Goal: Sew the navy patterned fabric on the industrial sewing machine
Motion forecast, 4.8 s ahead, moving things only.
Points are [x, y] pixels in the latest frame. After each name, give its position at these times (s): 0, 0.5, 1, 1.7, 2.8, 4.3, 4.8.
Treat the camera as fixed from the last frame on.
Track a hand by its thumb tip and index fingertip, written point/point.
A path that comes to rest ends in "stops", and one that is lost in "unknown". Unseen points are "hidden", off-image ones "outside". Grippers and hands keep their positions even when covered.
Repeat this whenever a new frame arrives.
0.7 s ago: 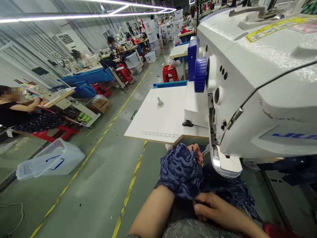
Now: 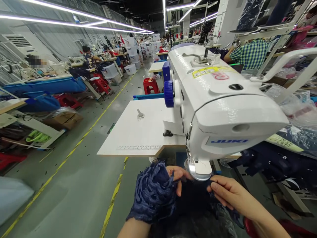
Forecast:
navy patterned fabric garment: [171, 195] [173, 196] [175, 198] [180, 198] [181, 185] [182, 183] [183, 184]
right hand: [209, 184]/[207, 194] [215, 186]/[205, 178] [220, 187]/[214, 167] [226, 188]/[229, 204] [210, 163]/[209, 161] unknown

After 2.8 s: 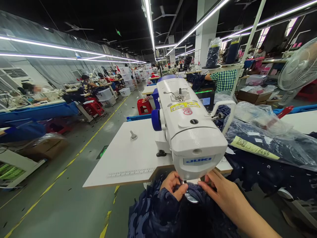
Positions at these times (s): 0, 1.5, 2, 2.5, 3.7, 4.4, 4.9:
navy patterned fabric garment: [176, 213] [179, 210] [179, 211] [181, 214] [181, 214] [181, 214] [183, 214]
left hand: [187, 184]/[184, 180] [187, 180]/[186, 177] [188, 180]/[187, 178] [188, 179]/[185, 174] unknown

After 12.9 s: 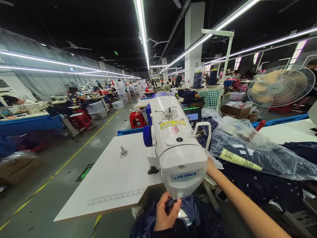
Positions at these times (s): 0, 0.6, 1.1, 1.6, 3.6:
navy patterned fabric garment: [184, 223] [174, 236] [175, 237] [173, 237] [177, 236]
right hand: [193, 157]/[193, 155] [198, 174]/[194, 171] [192, 194]/[191, 197] [195, 198]/[188, 198] [191, 191]/[186, 189]

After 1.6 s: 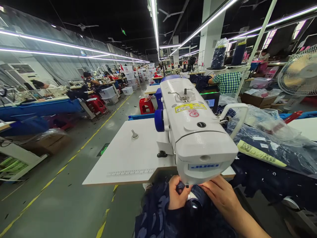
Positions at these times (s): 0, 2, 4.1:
right hand: [205, 184]/[197, 184] [201, 178]/[196, 175] [203, 180]/[198, 175]

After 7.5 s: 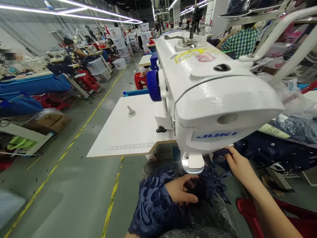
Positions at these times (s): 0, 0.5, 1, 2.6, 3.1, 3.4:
navy patterned fabric garment: [176, 202] [172, 196] [147, 195] [177, 180] [180, 180] [180, 181]
left hand: [199, 200]/[198, 179] [182, 178]/[183, 181] [195, 198]/[196, 180] [189, 154]/[188, 152] stops
right hand: [223, 154]/[219, 151] [218, 188]/[221, 194] [190, 196]/[185, 197] [209, 117]/[206, 119] [204, 147]/[203, 151] [203, 149]/[202, 152]

